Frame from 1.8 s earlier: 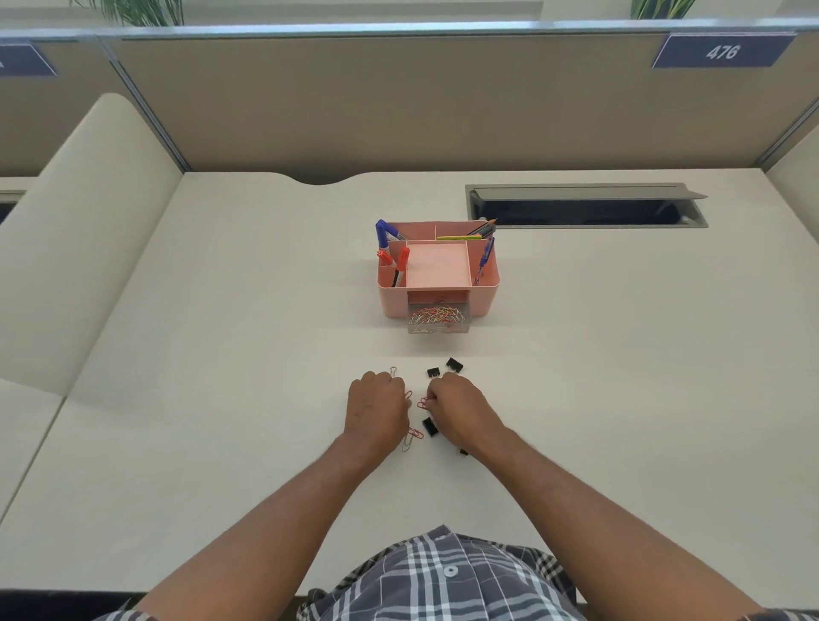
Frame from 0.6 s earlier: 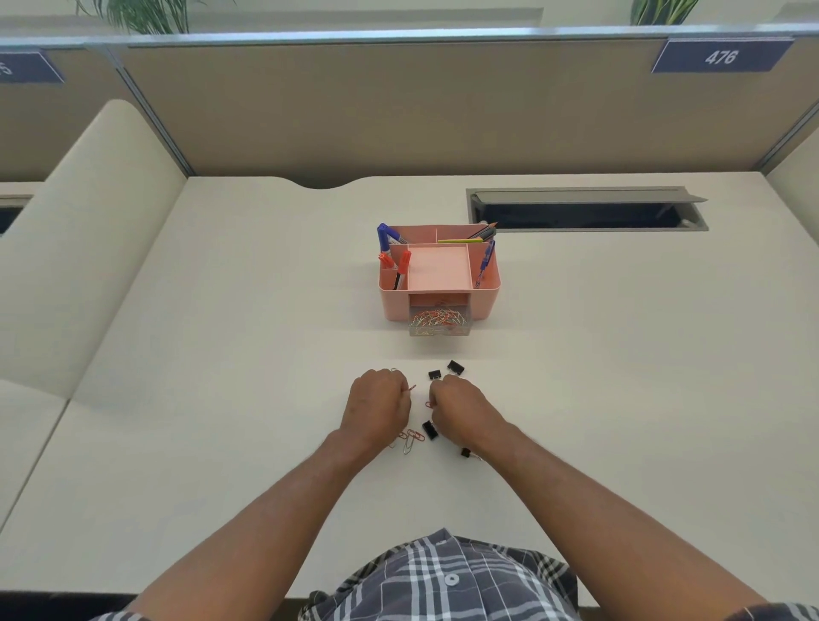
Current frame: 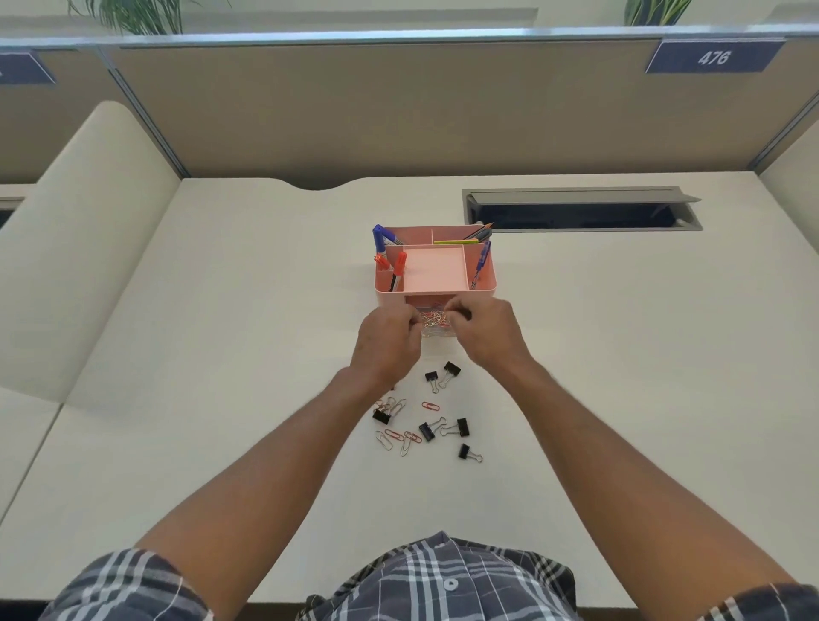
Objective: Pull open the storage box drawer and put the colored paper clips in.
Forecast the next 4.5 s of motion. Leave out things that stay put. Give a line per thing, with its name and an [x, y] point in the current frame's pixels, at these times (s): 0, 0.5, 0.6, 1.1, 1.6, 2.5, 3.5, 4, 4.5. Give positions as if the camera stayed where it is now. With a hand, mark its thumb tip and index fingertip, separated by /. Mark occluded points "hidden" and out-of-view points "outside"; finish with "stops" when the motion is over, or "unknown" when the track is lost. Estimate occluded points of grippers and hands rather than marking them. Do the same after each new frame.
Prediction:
left hand: [414, 323]/[417, 330] [386, 365]/[391, 367] [372, 392]/[379, 388] [379, 414]/[379, 408] [391, 404]/[392, 408] [420, 308]/[426, 310] [380, 416]/[390, 404] [385, 442]/[392, 431] [386, 435]/[390, 433]
right hand: [456, 310]/[446, 313] [438, 356]/[427, 356] [423, 394]/[409, 389] [434, 414]/[429, 415] [438, 405]/[434, 406] [456, 308]/[446, 310] [454, 399]/[452, 401] [455, 402]/[453, 410] [423, 434]/[421, 440]

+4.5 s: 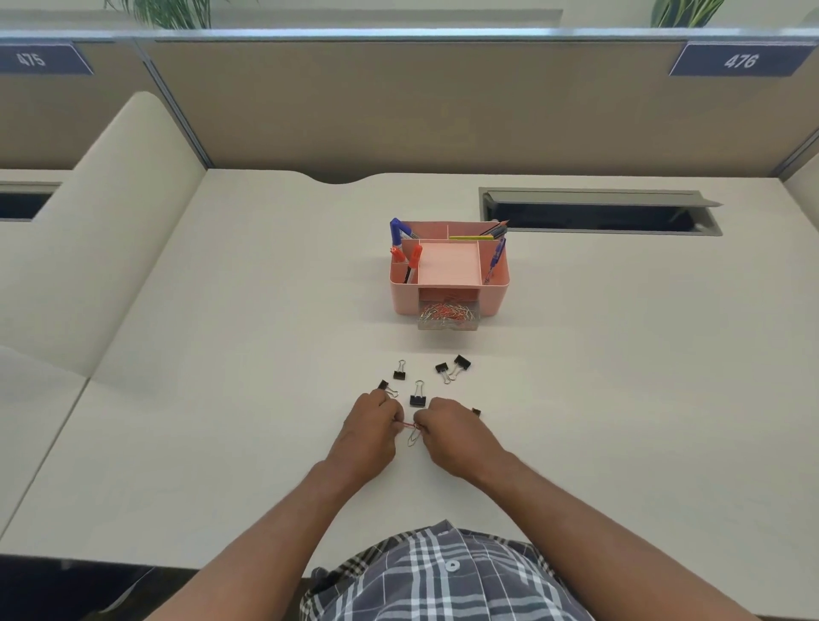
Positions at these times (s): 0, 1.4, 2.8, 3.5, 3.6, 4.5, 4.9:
red paper clip: hidden [396, 419] [396, 458] [396, 458] hidden hidden hidden
pale paper clip: [413, 438] [409, 450] [454, 304] hidden hidden hidden hidden
left hand: [395, 423]/[399, 421] [383, 423]/[390, 407] [413, 318]/[424, 322] [399, 405]/[404, 401] [398, 441]/[399, 429] [399, 414]/[402, 420] [437, 293]/[441, 289]
right hand: [431, 424]/[429, 430] [424, 440]/[421, 447] [464, 311]/[457, 310] [479, 402]/[472, 406] [481, 416]/[474, 421] [470, 394]/[475, 373] [470, 395]/[476, 371]

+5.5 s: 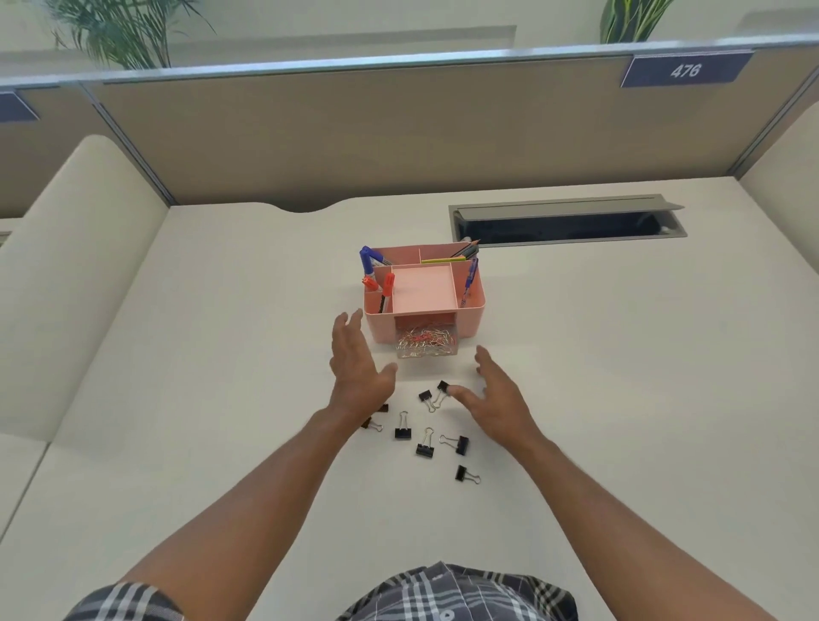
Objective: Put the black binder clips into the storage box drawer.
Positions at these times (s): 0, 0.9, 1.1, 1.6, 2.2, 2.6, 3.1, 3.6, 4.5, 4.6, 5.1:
clear upper drawer: [426, 342] [423, 319] stops
clear lower drawer: hidden [424, 329] [424, 329] [424, 331] [423, 331] [425, 352] stops
black binder clip: [444, 387] [444, 387] [444, 387] [444, 387] [444, 387] [444, 387] [444, 387] [455, 403] [449, 344] [446, 340] [447, 347]
small black binder clip: [384, 407] [384, 407] [384, 407] [384, 407] [384, 407] [384, 407] [384, 407] [396, 405] [390, 358] [407, 344] [412, 345]
left hand: [394, 369]/[361, 314] [406, 321]/[379, 289] [404, 317]/[377, 292] [384, 346]/[366, 320] [361, 369]/[367, 335] [369, 376]/[387, 351] [382, 413]/[368, 396] [382, 411]/[391, 406] [389, 361]/[396, 349] [406, 344]/[413, 340] [400, 347]/[411, 343]
right hand: [448, 386]/[477, 348] [446, 318]/[468, 297] [445, 317]/[472, 299] [439, 357]/[434, 331] [448, 358]/[427, 335] [448, 374]/[427, 351] [458, 401]/[444, 372] [458, 404]/[454, 404] [447, 346]/[449, 349] [445, 341]/[446, 345] [444, 343]/[441, 344]

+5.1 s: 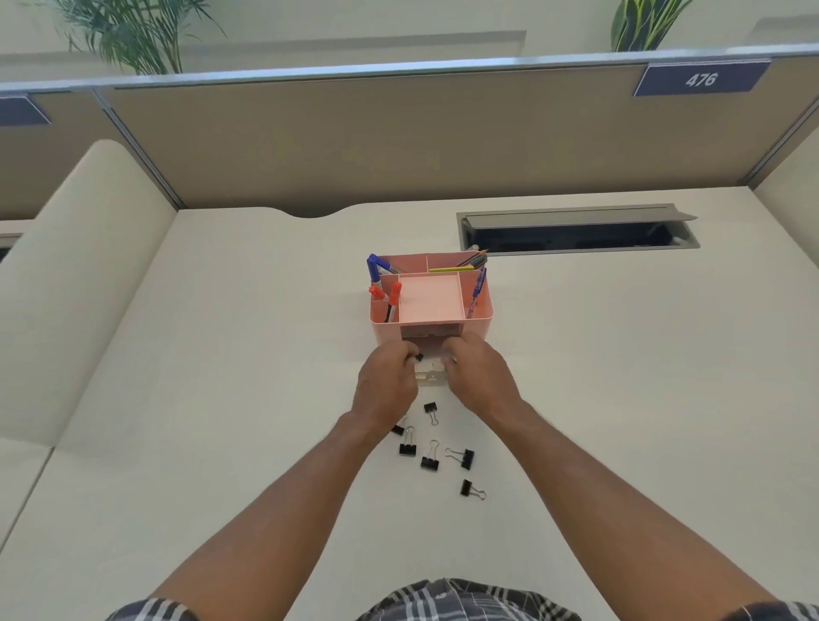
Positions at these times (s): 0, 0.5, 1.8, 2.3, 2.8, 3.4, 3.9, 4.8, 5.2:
black binder clip: [407, 448] [407, 448] [407, 448] [410, 441] [414, 427] [417, 400] hidden hidden hidden
black binder clip: [430, 464] [430, 464] [430, 464] [430, 464] [430, 464] [430, 464] [430, 464] [431, 447] [423, 399]
black binder clip: [467, 460] [467, 460] [467, 460] [462, 440] [458, 434] [461, 389] [451, 363] hidden hidden
black binder clip: [466, 488] [466, 488] [466, 488] [466, 488] [466, 488] [466, 488] [466, 488] [460, 440] [455, 405]
left hand: [406, 359]/[417, 354] [400, 429]/[395, 426] [403, 431]/[401, 414] [413, 442]/[403, 440] [407, 435]/[411, 414] [413, 408]/[418, 386] [426, 367]/[428, 346] [433, 456]/[426, 451] [418, 411]/[419, 402]
right hand: [451, 354]/[448, 356] [436, 412]/[436, 410] [459, 422]/[462, 421] [468, 441]/[465, 437] [473, 436]/[460, 430] [460, 389]/[451, 380] [460, 359]/[448, 352] [472, 445]/[462, 445] [464, 411]/[453, 409]

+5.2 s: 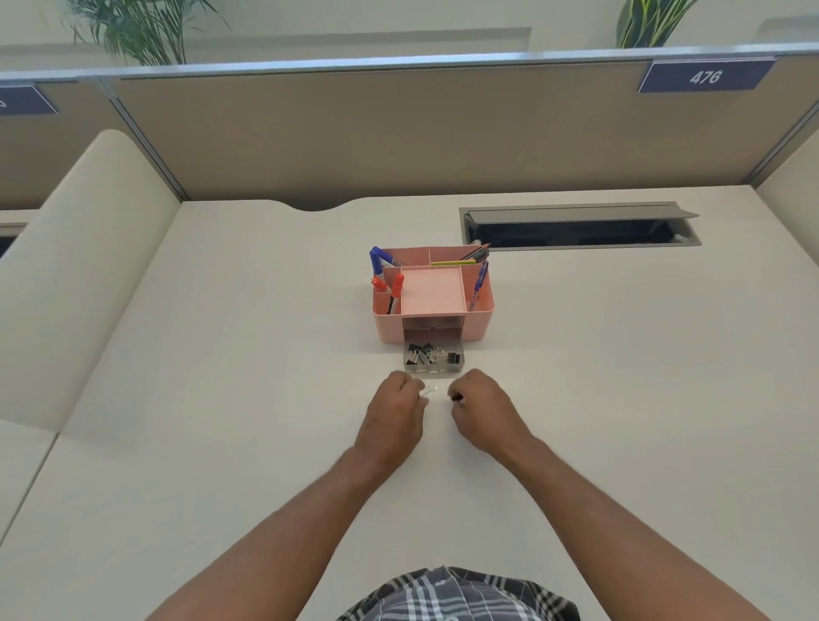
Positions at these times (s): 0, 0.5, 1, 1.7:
clear lower drawer: [434, 359] [434, 359] [434, 359] [433, 333]
left hand: [418, 402]/[420, 393] [427, 346]/[427, 340] [408, 376]/[375, 324] [411, 332]/[384, 301]
right hand: [464, 403]/[453, 400] [452, 350]/[442, 347] [474, 369]/[499, 329] [457, 334]/[478, 311]

